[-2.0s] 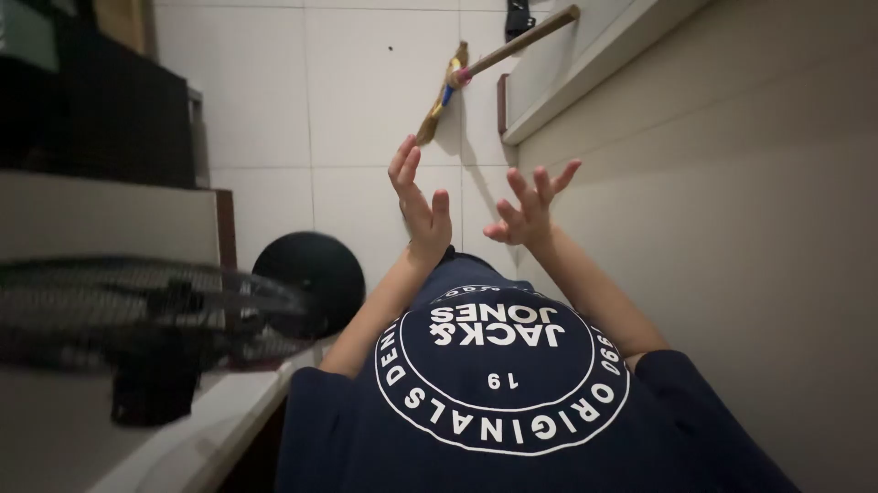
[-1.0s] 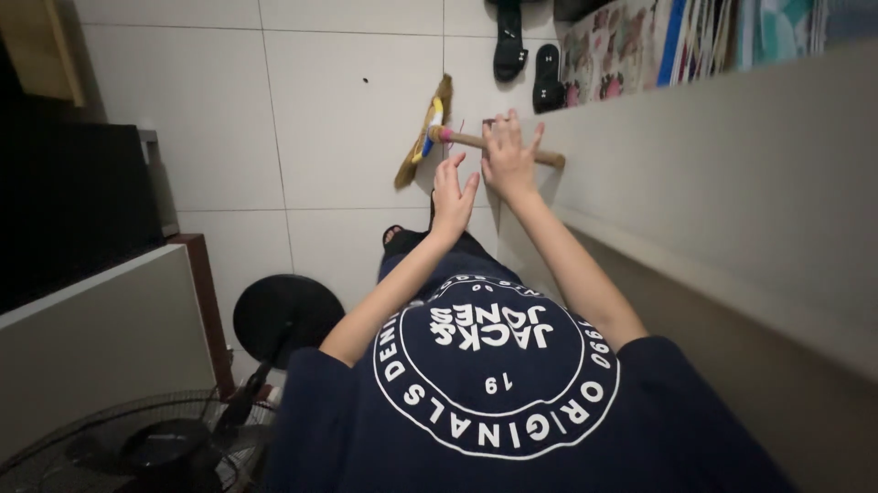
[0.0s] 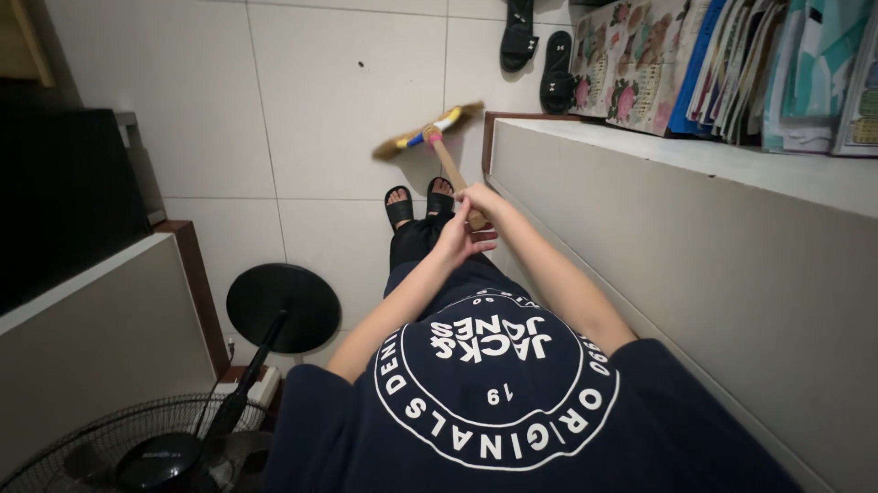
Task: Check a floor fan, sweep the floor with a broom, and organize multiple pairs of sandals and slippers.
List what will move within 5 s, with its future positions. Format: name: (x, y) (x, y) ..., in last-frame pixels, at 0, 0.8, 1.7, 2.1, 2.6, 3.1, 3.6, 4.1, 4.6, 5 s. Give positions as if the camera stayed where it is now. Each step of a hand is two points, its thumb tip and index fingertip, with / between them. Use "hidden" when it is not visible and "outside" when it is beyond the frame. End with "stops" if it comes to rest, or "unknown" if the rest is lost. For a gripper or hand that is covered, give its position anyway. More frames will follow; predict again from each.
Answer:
straw broom with wooden handle: (439, 145) (421, 141) (403, 107) (405, 88) (393, 14) (397, 18) (364, 22) outside outside outside
left hand: (465, 197)/(489, 212) (441, 201)/(444, 212) (409, 199)/(415, 203) (408, 166)/(415, 177) (403, 118)/(414, 125) (411, 100)/(421, 109) (365, 115)/(378, 127) (340, 56)/(349, 74) outside/(355, 7) (349, 56)/(357, 73)
right hand: (453, 195)/(457, 203) (435, 197)/(430, 212) (408, 193)/(403, 191) (407, 166)/(405, 167) (403, 119)/(398, 122) (410, 103)/(408, 104) (367, 112)/(363, 111) (342, 55)/(333, 67) outside (351, 54)/(346, 58)

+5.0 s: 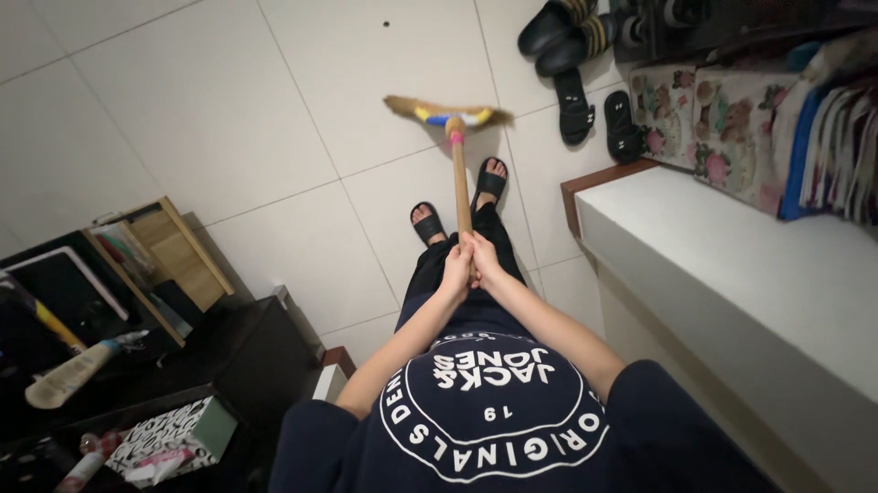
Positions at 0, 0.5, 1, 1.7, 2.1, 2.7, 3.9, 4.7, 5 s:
straw broom with wooden handle: (457, 145) (455, 53) (457, 108) (441, 35) (482, 79) (555, 178) (580, 208) (588, 211) (588, 211)
left hand: (470, 240)/(475, 244) (485, 146)/(493, 154) (491, 186)/(501, 193) (460, 137)/(460, 143) (496, 144)/(496, 156) (588, 239)/(579, 249) (680, 271)/(677, 273) (639, 237)/(633, 226) (594, 190)/(590, 185)
right hand: (466, 232)/(460, 231) (479, 141)/(474, 145) (487, 184)/(479, 184) (454, 121)/(442, 131) (489, 126)/(471, 147) (573, 226)/(561, 237) (652, 259)/(649, 250) (618, 240)/(614, 230) (578, 199)/(581, 181)

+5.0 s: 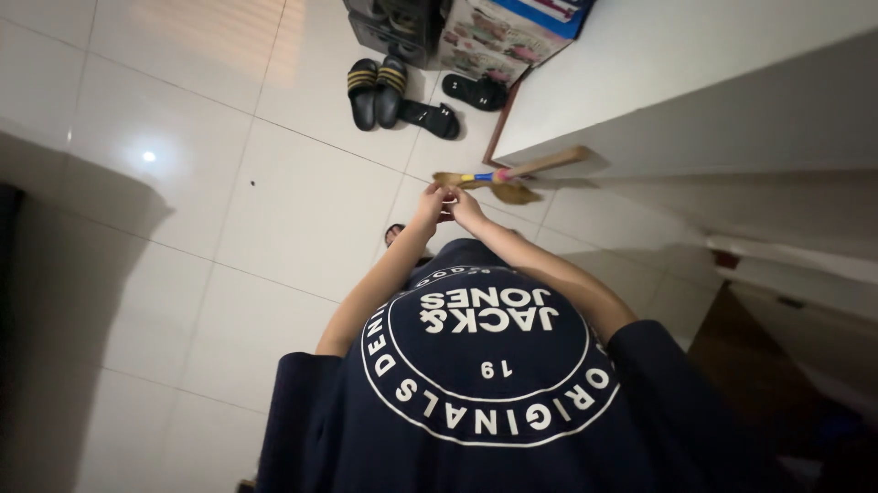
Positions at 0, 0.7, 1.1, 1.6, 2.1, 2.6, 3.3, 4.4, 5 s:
black slide with white logo: (431, 118) (431, 118) (431, 118) (431, 118) (442, 132) (439, 142) (387, 126) (416, 135) (424, 201)
black slide with white logo: (475, 92) (475, 92) (475, 92) (475, 92) (491, 103) (479, 120) (477, 141) (447, 159) (473, 191)
left hand: (447, 185)/(449, 181) (414, 177)/(410, 173) (434, 175)/(433, 173) (459, 144)/(455, 143) (467, 138)/(453, 132) (434, 140)/(438, 144) (427, 134)/(420, 137) (421, 131)/(419, 143) (424, 183)/(429, 194)
right hand: (447, 199)/(439, 187) (411, 194)/(425, 169) (428, 188)/(441, 168) (466, 147)/(477, 134) (500, 123)/(493, 111) (482, 136)/(485, 134) (470, 126)/(469, 136) (445, 143)/(446, 149) (467, 192)/(473, 185)

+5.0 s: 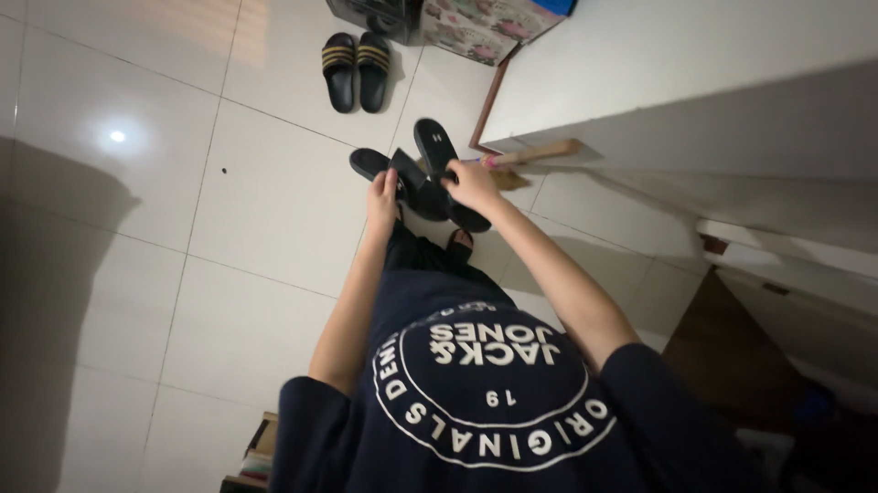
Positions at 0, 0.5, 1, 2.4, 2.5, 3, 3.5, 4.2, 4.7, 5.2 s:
black slide with white logo: (398, 183) (428, 233) (448, 248) (487, 213) (487, 213) (487, 213) (487, 213) (487, 213) (487, 213) hidden
black slide with white logo: (450, 173) (481, 230) (500, 247) (514, 231) (514, 231) (514, 231) (514, 231) (514, 231) (514, 231) hidden
left hand: (393, 166)/(400, 178) (440, 226)/(439, 228) (475, 253)/(470, 255) (508, 296)/(501, 270) (495, 296)/(487, 270) (408, 269)/(389, 244) (366, 225)/(345, 198) (336, 147)/(311, 121) (333, 125)/(315, 107) (353, 94)/(348, 78)
right hand: (440, 175)/(447, 167) (478, 251)/(481, 233) (504, 275)/(506, 257) (515, 306)/(517, 275) (504, 301)/(506, 269) (419, 279)/(412, 244) (386, 234)/(376, 196) (376, 149)/(364, 113) (378, 122)/(375, 97) (393, 96)/(392, 73)

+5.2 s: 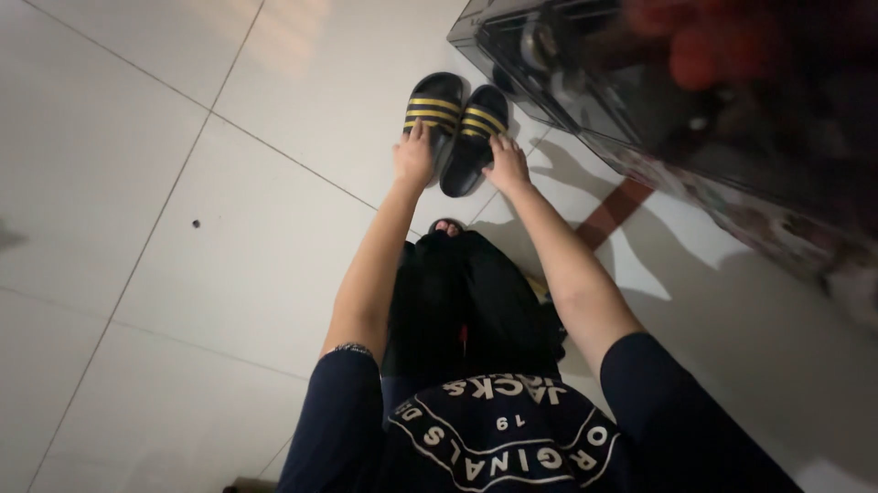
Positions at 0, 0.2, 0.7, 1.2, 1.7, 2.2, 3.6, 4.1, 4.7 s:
black slide with gold stripes: (432, 120) (438, 131) (421, 138) (375, 232) (349, 355) (369, 313) (409, 332) (486, 365) (501, 385)
black slide with gold stripes: (475, 138) (478, 145) (493, 144) (483, 213) (548, 268) (528, 286) (566, 437) (585, 462) (572, 462)
left hand: (424, 148)/(421, 118) (441, 134)/(441, 95) (427, 160)/(416, 125) (388, 250)/(380, 250) (361, 458)/(340, 447) (435, 478)/(404, 465) outside outside outside
right hand: (480, 167)/(489, 133) (479, 164)/(492, 115) (481, 169)/(500, 124) (474, 221)/(503, 207) (557, 291)/(569, 269) (535, 351)/(547, 314) outside outside outside

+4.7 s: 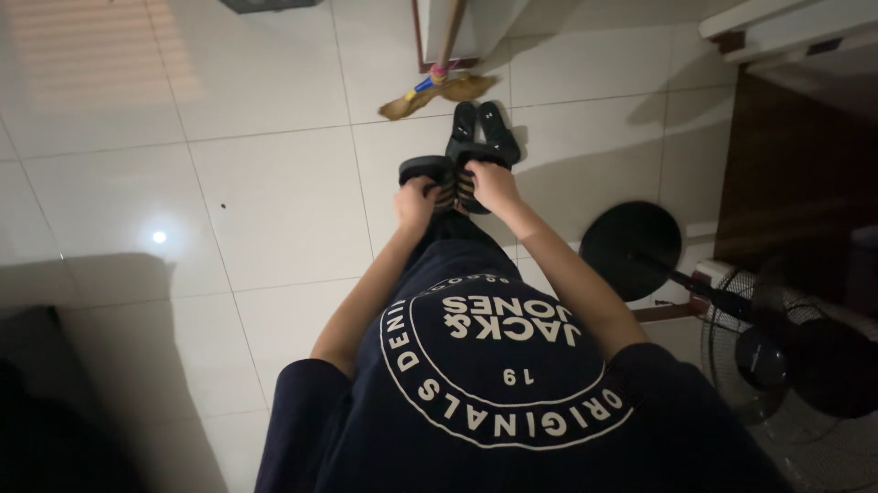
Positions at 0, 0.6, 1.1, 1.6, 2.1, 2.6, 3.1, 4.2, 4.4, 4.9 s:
straw broom with wooden handle: (440, 67) (440, 67) (440, 67) (440, 67) (440, 67) (440, 67) (440, 67) (417, 105) (434, 102) (434, 118)
black slide with gold stripes: (427, 179) (452, 202) (466, 158) (400, 134) stops
black slide with gold stripes: (480, 175) (498, 201) (496, 153) (484, 136) stops
left hand: (438, 186)/(432, 180) (468, 198)/(469, 192) (479, 171)/(485, 155) (490, 194)/(495, 182) (473, 188)/(476, 175) (426, 137)/(426, 117) (439, 90)/(441, 71) (443, 38)/(441, 31) (442, 41)/(457, 54) (446, 137)/(444, 137)
right hand: (472, 175)/(466, 168) (504, 193)/(496, 186) (508, 190)/(502, 164) (504, 200)/(495, 173) (482, 182)/(461, 159) (427, 132)/(418, 102) (436, 76)/(440, 37) (445, 49)/(441, 19) (443, 83)/(438, 65) (427, 115)/(422, 130)

